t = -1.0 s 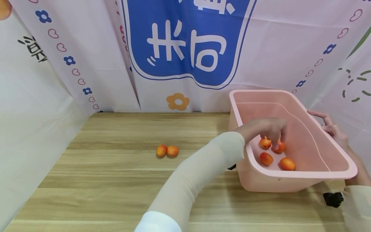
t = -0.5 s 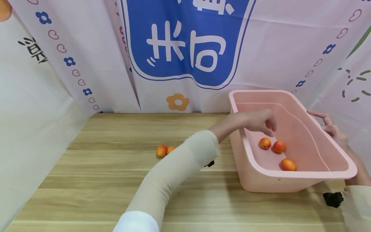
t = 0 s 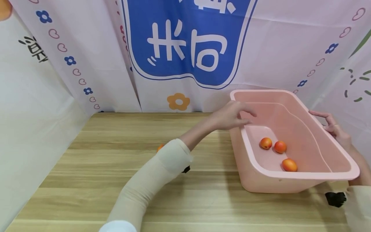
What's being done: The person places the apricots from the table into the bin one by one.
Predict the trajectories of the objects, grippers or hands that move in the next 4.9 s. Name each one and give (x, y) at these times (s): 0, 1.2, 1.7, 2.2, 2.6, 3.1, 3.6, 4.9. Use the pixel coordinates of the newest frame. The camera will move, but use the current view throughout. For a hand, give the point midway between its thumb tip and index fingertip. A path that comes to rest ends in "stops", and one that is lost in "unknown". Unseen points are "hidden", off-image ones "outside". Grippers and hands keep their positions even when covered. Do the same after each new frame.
orange-red apricot: (173, 151) (173, 151) (173, 151) (173, 152) (174, 151) (177, 147) (185, 141) (199, 126)
left hand: (249, 119) (189, 130) (178, 145) (175, 151) (173, 152) (177, 148) (185, 142) (200, 129)

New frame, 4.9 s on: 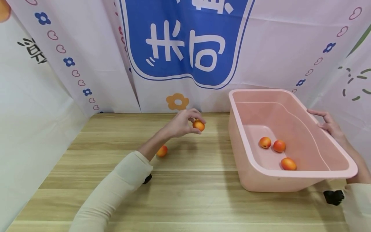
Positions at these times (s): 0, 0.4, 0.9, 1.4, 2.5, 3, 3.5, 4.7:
orange-red apricot: (198, 126) (201, 124) (211, 113) (232, 107) (275, 117) (281, 122) (281, 130) (272, 153)
left hand: (199, 129) (200, 126) (212, 113) (231, 109) (274, 119) (280, 124) (277, 133) (273, 142)

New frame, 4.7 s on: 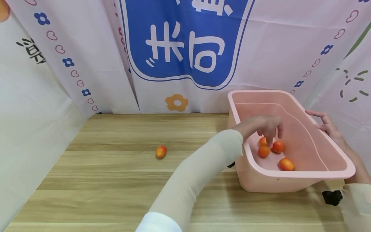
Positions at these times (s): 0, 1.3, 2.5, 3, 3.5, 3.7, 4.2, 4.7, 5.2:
orange-red apricot: (161, 152) (161, 152) (161, 152) (162, 154) (166, 149) (170, 145) (181, 141) (191, 134) (203, 128)
left hand: (272, 142) (216, 120) (162, 147) (161, 153) (167, 148) (170, 147) (179, 142) (190, 135) (203, 130)

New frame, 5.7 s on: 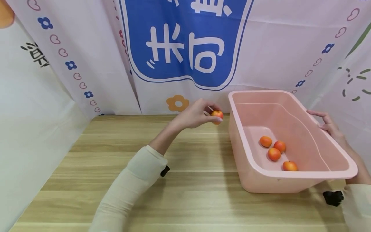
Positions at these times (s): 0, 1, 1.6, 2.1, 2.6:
orange-red apricot: (217, 117) (259, 121) (277, 131) (274, 135) hidden
left hand: (217, 118) (260, 125) (275, 136) (271, 139) unknown

